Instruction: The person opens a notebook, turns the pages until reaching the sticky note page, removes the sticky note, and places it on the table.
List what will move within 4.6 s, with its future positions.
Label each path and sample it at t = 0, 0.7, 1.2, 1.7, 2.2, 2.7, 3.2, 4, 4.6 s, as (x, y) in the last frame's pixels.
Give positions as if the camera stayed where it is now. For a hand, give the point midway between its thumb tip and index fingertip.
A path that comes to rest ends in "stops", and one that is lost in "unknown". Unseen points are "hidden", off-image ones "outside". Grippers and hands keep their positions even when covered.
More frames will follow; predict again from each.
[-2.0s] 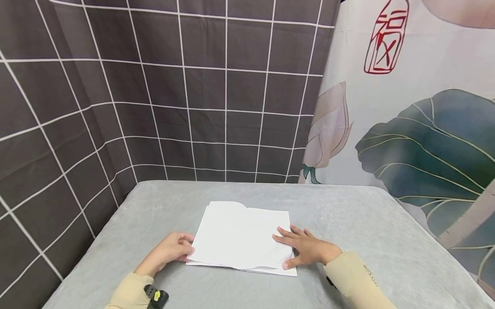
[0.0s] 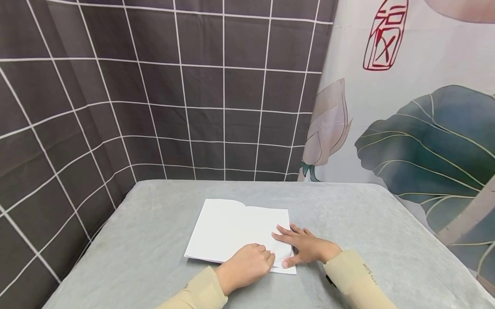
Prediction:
left hand: (273, 262) (272, 261) (267, 243) (248, 235) (236, 215) (226, 214) (218, 219) (202, 230) (196, 241)

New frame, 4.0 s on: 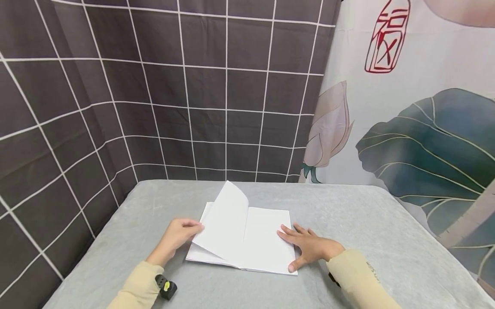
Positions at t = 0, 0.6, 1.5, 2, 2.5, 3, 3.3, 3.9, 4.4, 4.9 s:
left hand: (204, 230) (198, 241) (196, 241) (223, 230) (260, 249) (272, 266) (272, 265) (270, 262) (269, 253) (257, 235)

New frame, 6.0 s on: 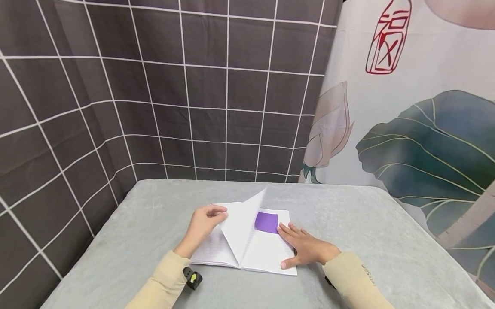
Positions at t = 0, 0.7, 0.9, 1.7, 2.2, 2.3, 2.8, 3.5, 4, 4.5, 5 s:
left hand: (229, 214) (215, 218) (210, 222) (199, 239) (197, 250) stops

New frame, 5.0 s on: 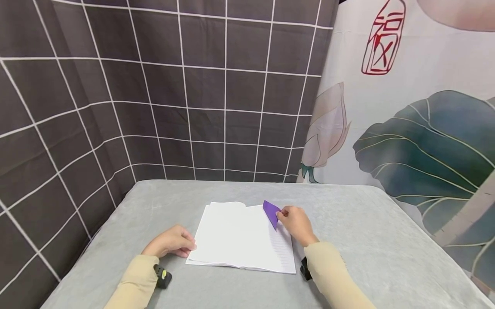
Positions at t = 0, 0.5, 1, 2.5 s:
purple sticky note: (272, 214) (280, 212) (295, 211) (301, 215)
right hand: (282, 218) (294, 215) (305, 213) (311, 223)

